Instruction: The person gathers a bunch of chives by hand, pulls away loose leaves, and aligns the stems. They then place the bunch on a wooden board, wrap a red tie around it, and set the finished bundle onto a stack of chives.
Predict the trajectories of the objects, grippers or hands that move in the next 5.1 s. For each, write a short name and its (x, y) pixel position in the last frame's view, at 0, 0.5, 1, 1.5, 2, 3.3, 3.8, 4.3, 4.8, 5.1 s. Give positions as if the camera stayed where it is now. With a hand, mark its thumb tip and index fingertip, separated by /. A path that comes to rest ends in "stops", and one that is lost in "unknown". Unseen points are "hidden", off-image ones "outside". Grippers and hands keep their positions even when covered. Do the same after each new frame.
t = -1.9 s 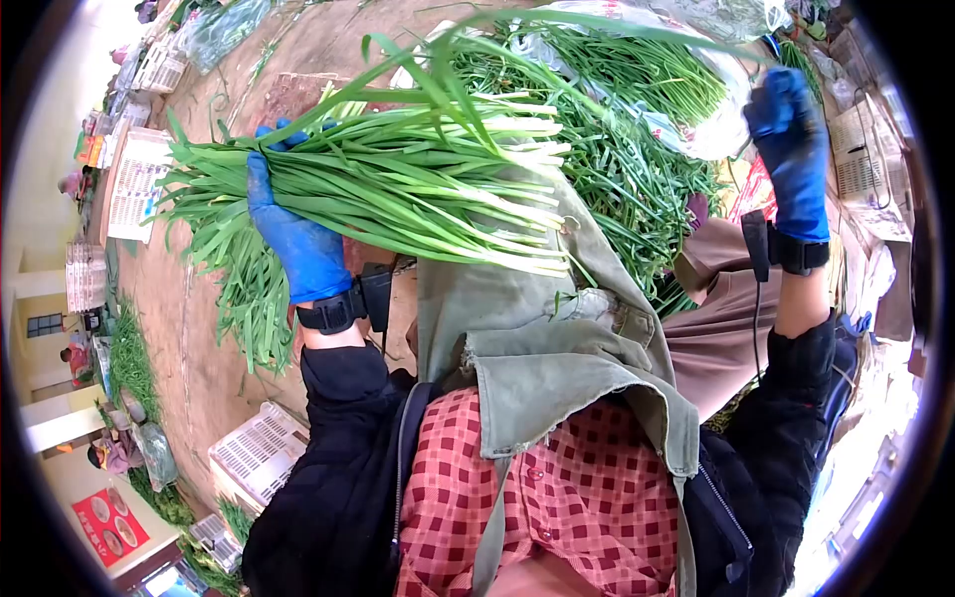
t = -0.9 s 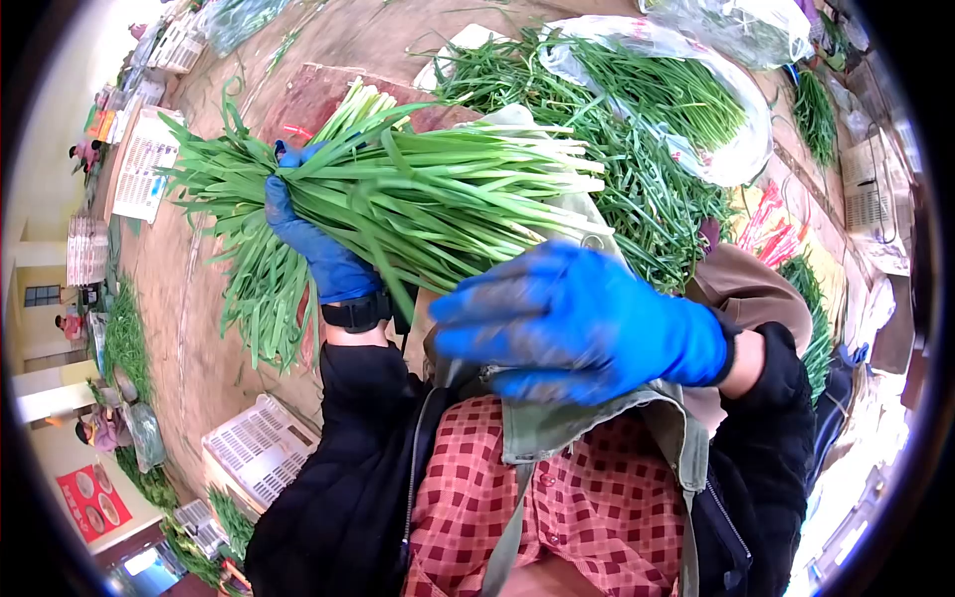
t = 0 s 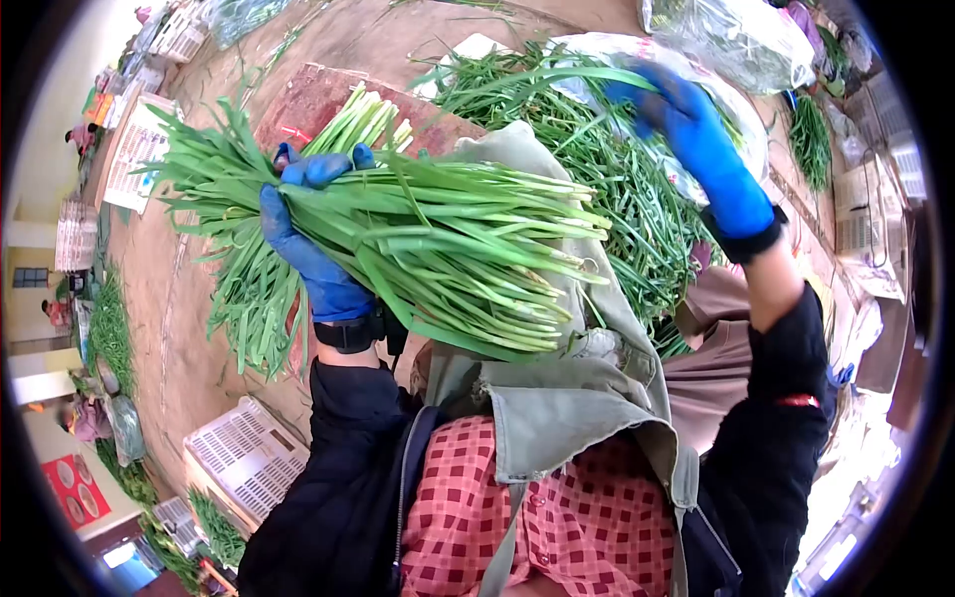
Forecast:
bunch of green chives: (391, 227) (397, 209) (386, 200) (398, 212) (400, 208) (433, 169) (467, 150) (450, 106) (465, 133) (460, 143)
left hand: (271, 191)/(291, 176) (272, 156)/(299, 131) (284, 150)/(319, 115) (284, 172)/(333, 122) (303, 182)/(352, 130) (276, 127)/(314, 123) (309, 95)/(351, 86) (280, 71)/(302, 55) (308, 86)/(319, 82) (313, 104)/(319, 96)
right hand: (634, 92)/(614, 73) (600, 210)/(592, 142) (541, 89)/(501, 71) (531, 114)/(510, 108) (276, 100)/(263, 74) (695, 226)/(674, 195) (653, 160)/(637, 166) (625, 226)/(633, 197) (557, 241)/(569, 212) (563, 232)/(570, 228)

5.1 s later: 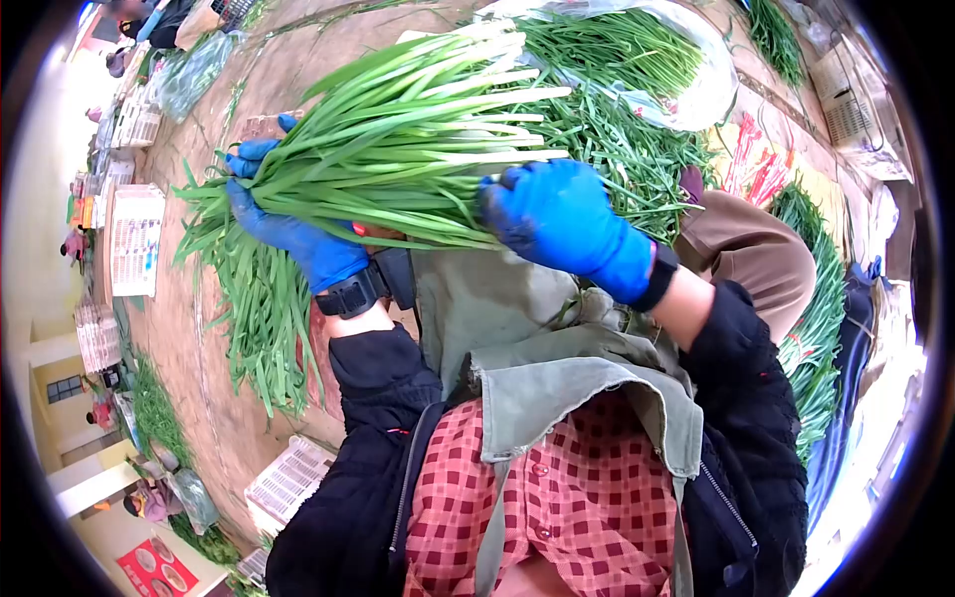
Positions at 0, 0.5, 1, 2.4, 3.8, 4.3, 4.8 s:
bunch of green chives: (373, 157) (343, 168) (344, 168) (360, 191) (372, 203) (350, 176) (331, 93)
left hand: (232, 173)/(232, 167) (214, 202)/(216, 212) (223, 197)/(225, 204) (224, 223)/(226, 220) (236, 208)/(241, 208) (233, 175)/(251, 168) (156, 101)/(170, 103)
right hand: (501, 208)/(507, 202) (682, 200)/(688, 200) (422, 190)/(443, 184) (589, 86)/(557, 45) (526, 150)/(522, 133) (644, 130)/(625, 126) (660, 44)/(624, 22)

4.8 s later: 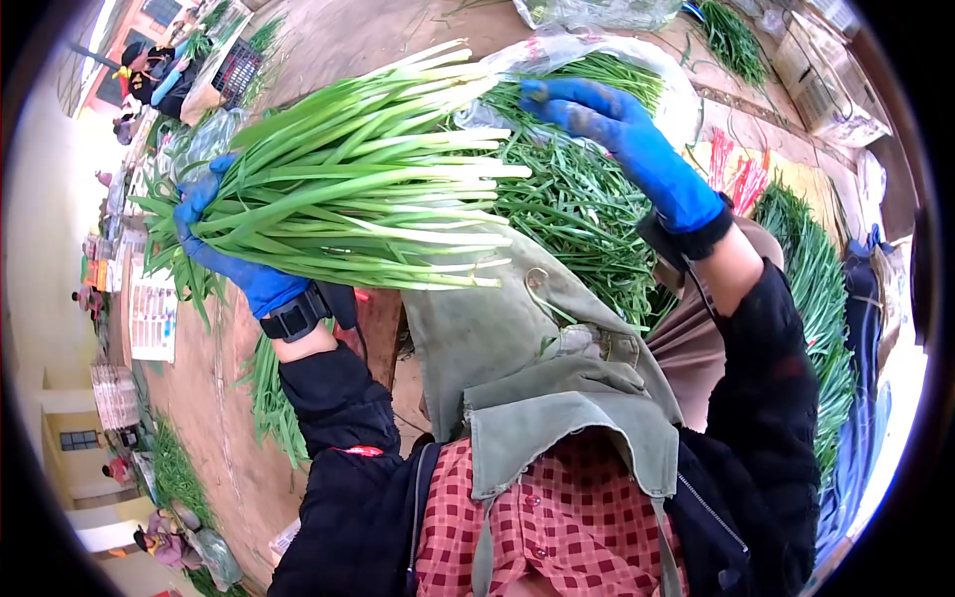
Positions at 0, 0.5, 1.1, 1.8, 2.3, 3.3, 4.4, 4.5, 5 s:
bunch of green chives: (325, 191) (335, 203) (341, 197) (330, 181) (319, 190) (173, 147) (448, 259) (442, 287) (414, 331)
left hand: (194, 196)/(207, 200) (191, 210)/(211, 181) (216, 194)/(240, 170) (206, 198)/(217, 171) (227, 169)/(239, 174) (161, 110)/(190, 77) (337, 212)/(374, 159) (355, 223)/(368, 163) (381, 266)/(365, 200)
right hand: (562, 108)/(538, 94) (558, 100)/(509, 97) (590, 157)/(582, 177) (586, 215)/(585, 215) (453, 209)/(457, 214) (431, 52)/(338, 110) (499, 318)/(452, 182) (494, 330)/(459, 203) (488, 316)/(423, 199)

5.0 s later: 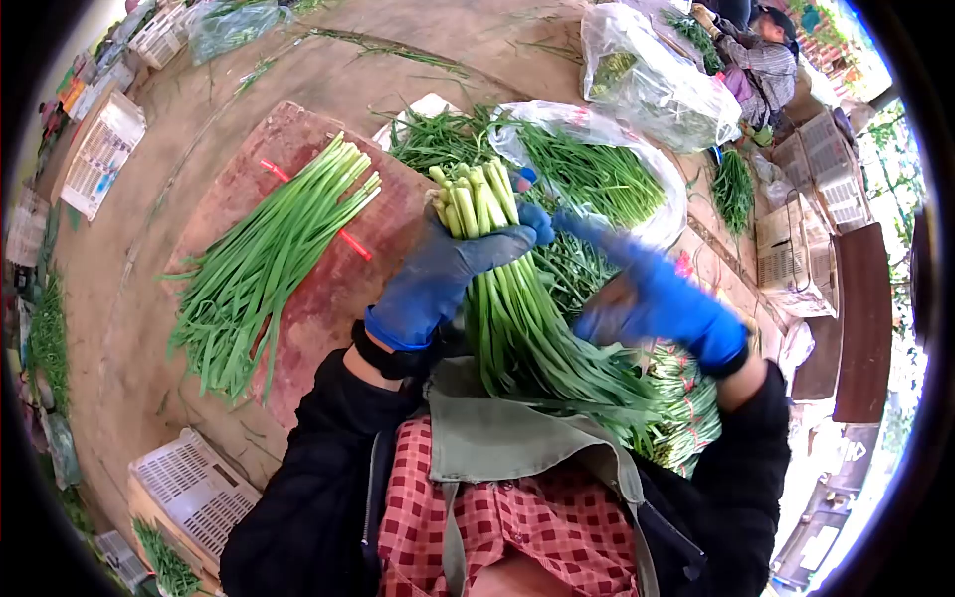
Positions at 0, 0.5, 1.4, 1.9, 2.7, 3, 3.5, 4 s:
bunch of green chives: (515, 306) (561, 329) (492, 275) (177, 330) (279, 223) stops
left hand: (522, 242)/(523, 183) (578, 259)/(588, 230) (524, 268)/(499, 217) unknown
right hand: (584, 317)/(571, 212) (530, 233)/(484, 177) (481, 320)/(475, 263) (553, 189)/(510, 187) (384, 179)/(378, 169) (370, 195)/(366, 188) (389, 155)/(390, 160) (369, 177)/(358, 175)

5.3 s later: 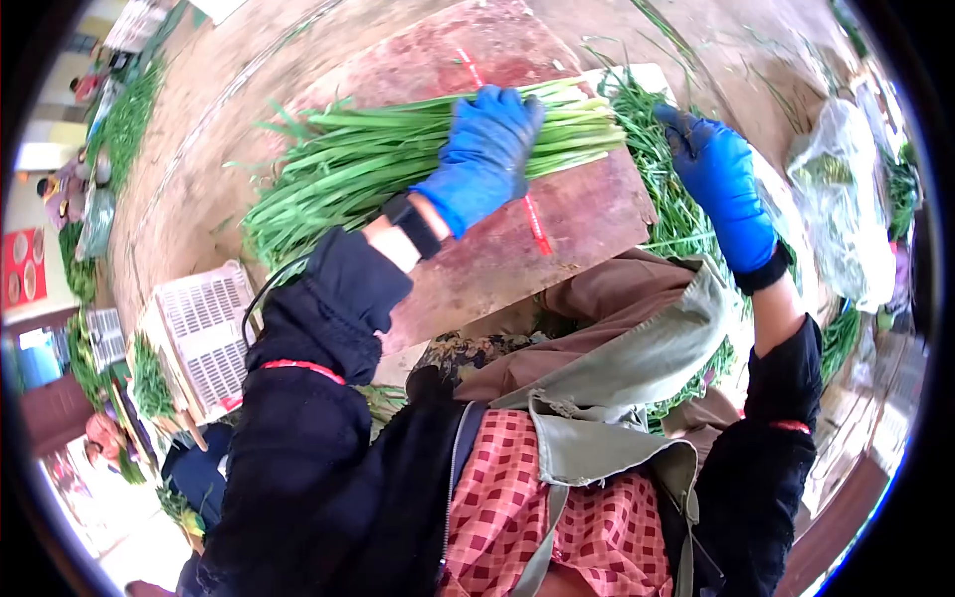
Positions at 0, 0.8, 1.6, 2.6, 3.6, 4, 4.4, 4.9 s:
bunch of green chives: (425, 152) (439, 146) (437, 132) (437, 144) (431, 141) (434, 146) (428, 149) (419, 153)
red tie: (528, 206) (528, 206) (528, 206) (528, 206) (528, 206) (528, 206) (501, 170) (497, 143)
left hand: (516, 164)/(526, 103) (520, 184)/(524, 75) (505, 168)/(508, 84) (505, 170)/(499, 85) (504, 173)/(496, 86) (503, 170)/(500, 86) (515, 147)/(495, 93) (491, 184)/(478, 86)
right hand: (667, 129)/(674, 132) (568, 135)/(543, 76) (613, 17)/(585, 9) (594, 108)/(619, 79) (656, 106)/(652, 94) (584, 233)/(565, 199) (508, 215)/(499, 203) (487, 141)/(497, 136)

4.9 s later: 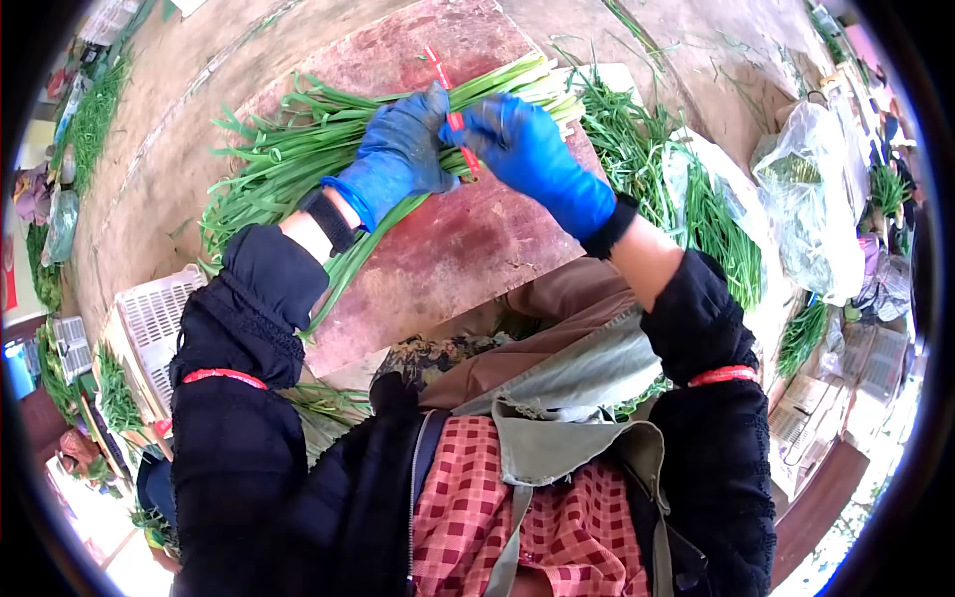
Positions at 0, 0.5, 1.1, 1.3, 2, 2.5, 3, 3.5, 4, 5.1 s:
bunch of green chives: (380, 152) (375, 147) (385, 147) (382, 144) (387, 149) (353, 161) (345, 181) (362, 166) (361, 166) (359, 158)
red tie: (463, 143) (449, 138) (446, 127) (448, 132) (446, 121) (457, 122) (463, 117) (464, 126) stops
left hand: (453, 184)/(443, 84) (461, 165)/(454, 120) (419, 86)/(426, 82) (458, 71)/(453, 71) (443, 100)/(443, 95) (456, 134)/(410, 51) (455, 131)/(428, 87) (457, 130)/(441, 116) stops
right hand: (452, 141)/(462, 135) (437, 113)/(433, 96) (428, 100)/(431, 92) (425, 104)/(432, 94) (441, 93)/(444, 86) (439, 95)/(438, 63) (435, 90)/(453, 97) (445, 86)/(390, 68) (497, 161)/(492, 147) (477, 72)/(463, 49)

